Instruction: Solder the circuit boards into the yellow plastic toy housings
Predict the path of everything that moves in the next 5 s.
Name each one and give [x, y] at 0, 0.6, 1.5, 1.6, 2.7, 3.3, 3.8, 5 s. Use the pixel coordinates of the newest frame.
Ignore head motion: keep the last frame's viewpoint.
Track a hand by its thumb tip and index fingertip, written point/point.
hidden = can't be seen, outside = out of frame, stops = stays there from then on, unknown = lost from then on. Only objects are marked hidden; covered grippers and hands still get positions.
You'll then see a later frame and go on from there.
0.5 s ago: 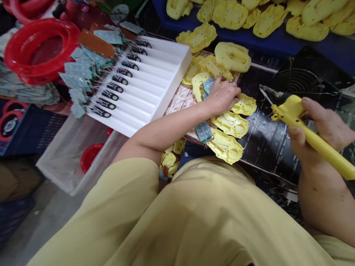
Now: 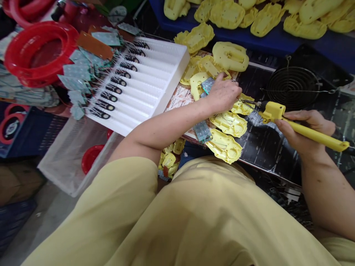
yellow soldering gun: [294, 124] [299, 127] [299, 136] [293, 136] [297, 138] [302, 145] [301, 143] [258, 137]
yellow plastic housing: [229, 123] [229, 123] [229, 123] [229, 123] [229, 123] [229, 123] [229, 123] [195, 115]
yellow plastic housing: [243, 104] [243, 104] [243, 104] [243, 104] [243, 104] [243, 104] [243, 104] [218, 92]
green circuit board with wires: hidden hidden hidden hidden hidden [212, 107] [214, 122] [187, 84]
green circuit board with wires: [208, 86] [207, 86] [207, 85] [207, 85] [208, 85] [215, 90] [212, 86] [193, 67]
left hand: [235, 98]/[239, 100] [234, 99]/[238, 101] [231, 100]/[234, 102] [230, 102]/[234, 103] [233, 102]/[234, 104] [199, 131]/[219, 116] [208, 118]/[225, 113] [180, 84]/[196, 54]
right hand: [272, 121]/[281, 117] [281, 121]/[290, 117] [274, 131]/[297, 110] [270, 130]/[283, 116] [277, 131]/[294, 117] [282, 137]/[299, 123] [278, 141]/[304, 129] [229, 148]/[241, 137]

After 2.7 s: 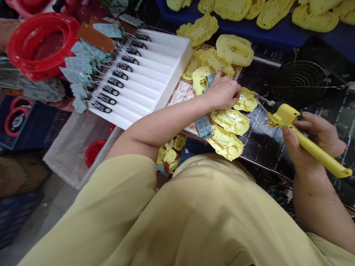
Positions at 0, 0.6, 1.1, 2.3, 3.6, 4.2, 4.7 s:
yellow soldering gun: [301, 136] [305, 143] [304, 141] [260, 135] [214, 135] [233, 134] [267, 140]
yellow plastic housing: [225, 143] [225, 143] [225, 143] [225, 143] [205, 133] [161, 135] [161, 135]
yellow plastic housing: [231, 120] [231, 120] [231, 120] [203, 99] [190, 162] [171, 154] hidden
yellow plastic housing: [245, 100] [245, 100] [245, 100] [221, 84] [192, 157] [172, 149] hidden
green circuit board with wires: hidden [215, 101] [216, 117] [195, 69] [179, 161] [162, 162] hidden
green circuit board with wires: [210, 80] [218, 86] [214, 81] [196, 59] [176, 161] [160, 161] hidden
left hand: [235, 98]/[237, 100] [200, 128]/[221, 112] [210, 114]/[227, 110] [182, 76]/[199, 45] [187, 149]/[188, 140] [162, 142]/[161, 144] [164, 138]/[163, 134]
right hand: [280, 128]/[298, 114] [285, 134]/[303, 120] [280, 139]/[308, 126] [230, 145]/[243, 134] [202, 146]/[200, 138] [214, 143]/[225, 132] [238, 144]/[247, 141]

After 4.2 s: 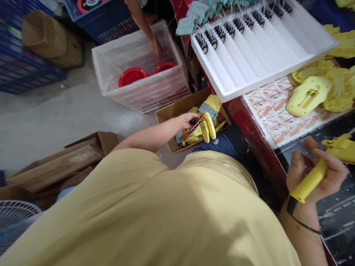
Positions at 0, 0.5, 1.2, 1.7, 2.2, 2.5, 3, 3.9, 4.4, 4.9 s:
yellow soldering gun: [327, 163] outside outside [353, 181] [346, 167] outside outside [340, 195] [345, 196] [341, 195]
yellow plastic housing: [308, 96] [308, 96] [285, 108] [276, 123] [274, 101] [276, 98] stops
yellow plastic housing: outside outside outside outside outside outside [341, 131] [323, 115] outside [331, 103]
yellow plastic housing: [341, 90] [341, 90] [329, 104] [297, 134] [316, 143] [319, 172] [313, 173] [310, 170] stops
yellow plastic housing: hidden hidden hidden outside outside [349, 132] [337, 129] [322, 125] stops
yellow plastic housing: hidden hidden hidden outside outside outside [352, 105] [341, 86] stops
left hand: [205, 114]/[204, 114] [208, 111]/[209, 108] [303, 110]/[318, 104] [280, 131]/[293, 118] [291, 88]/[291, 87] [320, 126]/[339, 116] [318, 133]/[347, 118] outside outside [312, 95]/[333, 93]
right hand: [286, 154]/[311, 153] [312, 172]/[332, 178] [345, 190]/outside [299, 164]/[324, 164] [305, 157]/[319, 153] [305, 187]/[343, 189] [308, 187]/[339, 193] [299, 178]/[321, 180] [302, 179]/[327, 181] [298, 178]/[325, 180]

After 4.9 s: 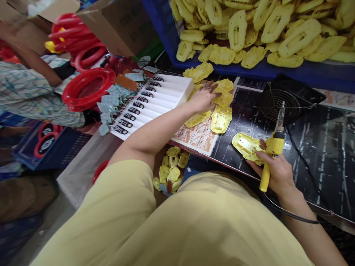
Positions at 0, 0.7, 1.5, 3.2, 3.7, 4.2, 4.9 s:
yellow soldering gun: [272, 151] [272, 154] [263, 152] hidden hidden [266, 156] [297, 178]
yellow plastic housing: [199, 117] [199, 117] [213, 101] [225, 113] stops
yellow plastic housing: [248, 148] [245, 152] [239, 154] [236, 150] stops
yellow plastic housing: [221, 120] [231, 126] [233, 129] stops
green circuit board with wires: hidden hidden hidden [92, 133] [98, 121] [99, 120] [201, 137]
left hand: [210, 102]/[221, 91] [227, 132]/[234, 129] [221, 109]/[222, 103] [162, 108]/[171, 108] [109, 109]/[110, 109] [105, 90]/[114, 95] [225, 145]/[228, 147]
right hand: [249, 159]/[252, 152] [248, 164]/[250, 158] [242, 163]/[244, 155] unknown

